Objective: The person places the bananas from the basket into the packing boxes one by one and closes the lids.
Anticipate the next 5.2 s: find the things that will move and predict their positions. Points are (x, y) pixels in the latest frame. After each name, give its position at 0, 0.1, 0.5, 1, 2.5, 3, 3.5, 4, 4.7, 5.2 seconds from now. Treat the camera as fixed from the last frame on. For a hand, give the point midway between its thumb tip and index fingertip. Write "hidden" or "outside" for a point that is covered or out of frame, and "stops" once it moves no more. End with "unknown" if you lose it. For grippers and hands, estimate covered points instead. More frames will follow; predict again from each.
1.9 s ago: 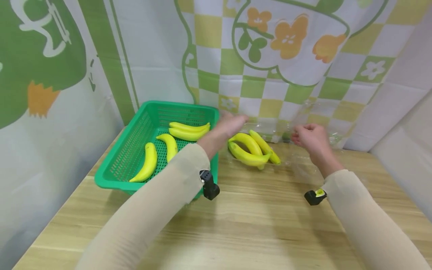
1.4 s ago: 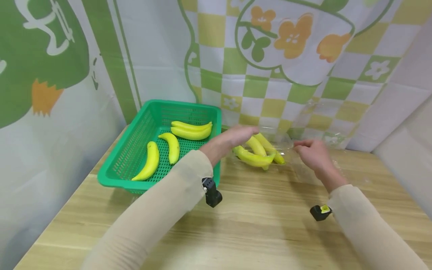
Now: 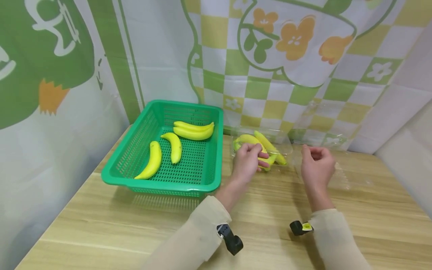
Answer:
left hand: (255, 146) (255, 149) (254, 156) (250, 157) (238, 160) (240, 160) (249, 160) (257, 151) (248, 149) (209, 141)
right hand: (297, 147) (296, 148) (289, 154) (282, 158) (280, 165) (280, 161) (278, 161) (285, 153) stops

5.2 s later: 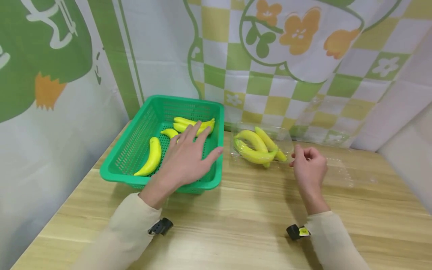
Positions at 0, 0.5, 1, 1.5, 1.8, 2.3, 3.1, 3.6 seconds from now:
left hand: (210, 138) (156, 131) (130, 129) (131, 130) (131, 131) (130, 131) (126, 129) (126, 129)
right hand: (288, 150) (287, 151) (285, 152) (278, 145) (268, 134) (246, 117) (212, 98) (188, 99)

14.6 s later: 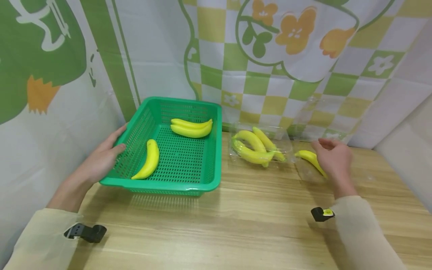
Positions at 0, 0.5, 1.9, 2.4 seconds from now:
right hand: (307, 138) (287, 128) (211, 99) (187, 94)

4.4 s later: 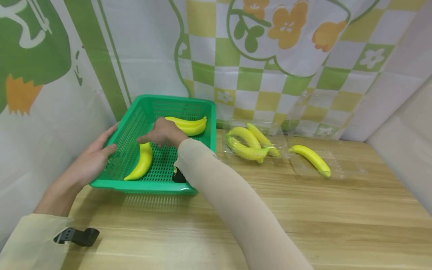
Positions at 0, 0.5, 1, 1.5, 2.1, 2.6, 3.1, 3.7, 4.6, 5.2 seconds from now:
yellow banana: (144, 161) (144, 162) (147, 163) (155, 159) (162, 146) (161, 132) (158, 122) (158, 111) (197, 105) (235, 111)
right hand: (141, 139) (136, 148) (141, 151) (151, 149) (154, 141) (146, 125) (146, 117) (146, 105) (185, 99) (223, 105)

